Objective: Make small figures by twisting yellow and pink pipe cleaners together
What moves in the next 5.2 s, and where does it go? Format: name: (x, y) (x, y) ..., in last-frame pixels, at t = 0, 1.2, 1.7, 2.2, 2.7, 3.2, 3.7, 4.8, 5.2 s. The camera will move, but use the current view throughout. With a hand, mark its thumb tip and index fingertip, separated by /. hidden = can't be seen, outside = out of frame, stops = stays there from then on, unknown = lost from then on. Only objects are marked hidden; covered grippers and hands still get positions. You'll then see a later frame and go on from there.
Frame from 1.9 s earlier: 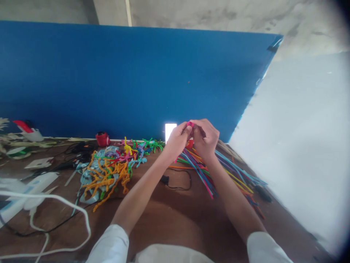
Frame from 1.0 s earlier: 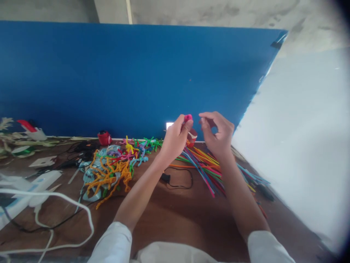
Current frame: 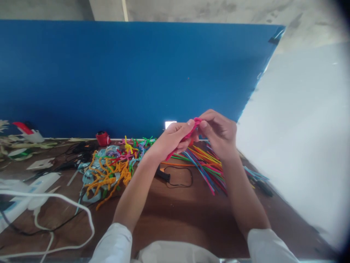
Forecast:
twisted pink pipe cleaner figure: (187, 134) (186, 139) (185, 136) (191, 118) (191, 122) (184, 129) (180, 133) (180, 137) (183, 139)
left hand: (195, 117)/(195, 141) (195, 118)/(191, 121) (191, 114)/(191, 118) (192, 117)/(191, 121) (192, 117)/(191, 124) (191, 116)/(185, 127) (193, 121)/(184, 130) (190, 118)/(187, 128) (192, 124)/(195, 130)
right hand: (201, 123)/(197, 126) (200, 119)/(195, 124) (199, 118)/(196, 123) (195, 120)/(193, 123) (196, 124)/(195, 126) (193, 125)/(194, 127) (192, 126)/(191, 128) (189, 123)/(188, 120) (192, 120)/(194, 126)

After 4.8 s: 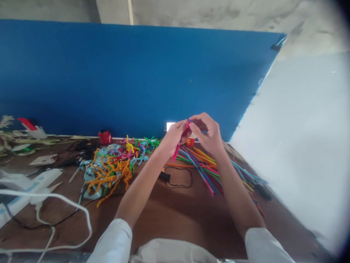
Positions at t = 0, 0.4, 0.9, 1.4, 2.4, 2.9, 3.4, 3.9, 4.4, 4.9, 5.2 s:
twisted pink pipe cleaner figure: (182, 138) (184, 140) (186, 134) (189, 128) (185, 130) (186, 131) (187, 129) (184, 123) (186, 123) (190, 132) (188, 130)
left hand: (192, 119)/(189, 129) (194, 126)/(197, 131) (198, 133)/(198, 136) (192, 126)/(193, 135) (183, 133)/(189, 132) (184, 132)/(187, 134) (190, 132)/(188, 135) (185, 129)/(187, 123) (185, 133)/(187, 130) (184, 134)/(187, 139) (191, 130)/(193, 132)
right hand: (191, 125)/(190, 122) (194, 122)/(195, 128) (193, 122)/(194, 129) (192, 123)/(191, 126) (191, 129)/(188, 131) (189, 130)/(186, 131) (195, 124)/(189, 122) (189, 121)/(184, 119) (188, 123)/(184, 119) (195, 135)/(189, 131) (230, 119)/(225, 116)

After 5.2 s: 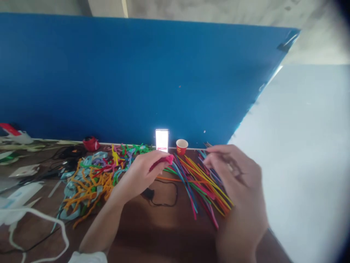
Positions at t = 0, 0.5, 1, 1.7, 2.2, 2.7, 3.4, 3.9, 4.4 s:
twisted pink pipe cleaner figure: (164, 161) (162, 168) (161, 158) (162, 159) (164, 159) (149, 182) (159, 163) (160, 163) (164, 151)
left hand: (166, 162)/(171, 162) (171, 160)/(172, 168) (159, 159)/(160, 173) (156, 161)/(156, 174) (159, 161)/(161, 172) (158, 156)/(158, 168) (163, 165)/(168, 155) (162, 162)/(166, 155) (163, 158)/(162, 157)
right hand: (209, 159)/(205, 154) (198, 151)/(193, 148) (164, 160)/(158, 155) (163, 160)/(161, 161) (165, 158)/(162, 159) (162, 157)/(159, 155) (173, 151)/(168, 150) (168, 155)/(168, 154) (172, 153)/(166, 155)

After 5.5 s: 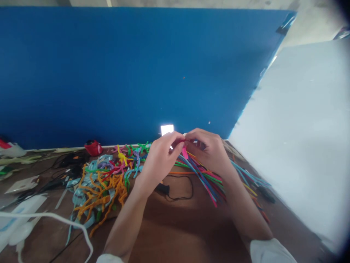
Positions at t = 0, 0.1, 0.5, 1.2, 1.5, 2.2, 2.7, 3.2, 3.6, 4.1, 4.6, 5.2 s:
twisted pink pipe cleaner figure: (184, 150) (183, 149) (180, 141) (184, 140) (183, 142) (170, 192) (160, 203) (157, 184) (173, 169) (173, 172) (176, 179) (172, 179)
left hand: (183, 144)/(186, 143) (181, 142)/(184, 143) (171, 135)/(174, 137) (174, 132)/(174, 129) (174, 131)/(174, 128) (182, 134)/(183, 137) (169, 135)/(171, 138) (152, 124)/(156, 126) (178, 149)/(181, 156) (175, 156)/(176, 164) (190, 169)/(189, 173) (189, 177)/(185, 177)
right hand: (187, 143)/(184, 144) (186, 142)/(183, 143) (181, 146)/(182, 152) (185, 143)/(184, 148) (183, 144)/(180, 148) (181, 151)/(174, 152) (167, 198)/(165, 193) (163, 188)/(163, 186) (175, 157)/(181, 165) (187, 154)/(190, 158) (192, 155)/(192, 157) (191, 160)/(191, 161)

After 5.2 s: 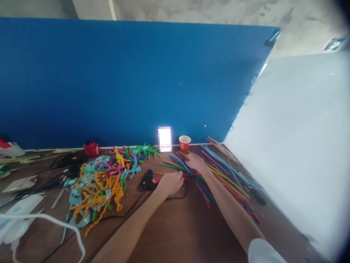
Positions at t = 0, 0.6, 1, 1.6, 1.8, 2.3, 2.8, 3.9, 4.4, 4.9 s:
twisted pink pipe cleaner figure: (167, 179) (171, 172) (174, 171) (174, 165) (176, 159) (180, 144) (169, 136) (149, 136) (112, 127) (157, 137)
straight pink pipe cleaner: hidden (191, 145) (197, 135) (209, 129) (199, 135) (197, 148) (190, 153) (186, 185) stops
black hot glue gun: (148, 181) (148, 181) (148, 181) (148, 181) (148, 181) (148, 181) (148, 181) (148, 184) (160, 155) (180, 144)
left hand: (183, 178)/(180, 178) (179, 171)/(178, 171) (179, 171)/(178, 170) (177, 165)/(179, 164) (177, 160)/(178, 164) (181, 148)/(183, 147) (173, 140)/(173, 139) (156, 140)/(155, 149) (117, 133)/(125, 132) (157, 142)/(158, 152)
right hand: (187, 161)/(186, 162) (189, 145)/(189, 147) (196, 136)/(196, 136) (209, 132)/(204, 130) (202, 138)/(195, 139) (189, 142)/(188, 146) (185, 148)/(183, 150) (152, 193)/(151, 181) (164, 160)/(164, 151) (177, 154)/(178, 154)

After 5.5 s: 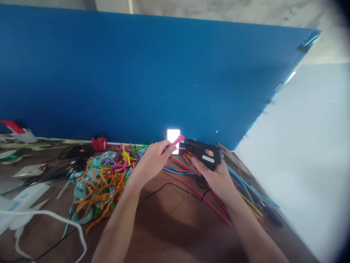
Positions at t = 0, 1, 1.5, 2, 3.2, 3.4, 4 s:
twisted pink pipe cleaner figure: (176, 142) (176, 144) (176, 144) (177, 144) (171, 138) (171, 136) (174, 141)
black hot glue gun: (202, 154) (204, 155) (205, 155) (205, 155) (192, 158) (161, 183) (154, 194)
right hand: (192, 158)/(191, 154) (192, 158)/(192, 152) (193, 156)/(192, 150) (193, 156)/(192, 150) (185, 163)/(185, 167) (166, 188)/(164, 182) (160, 191)/(164, 187)

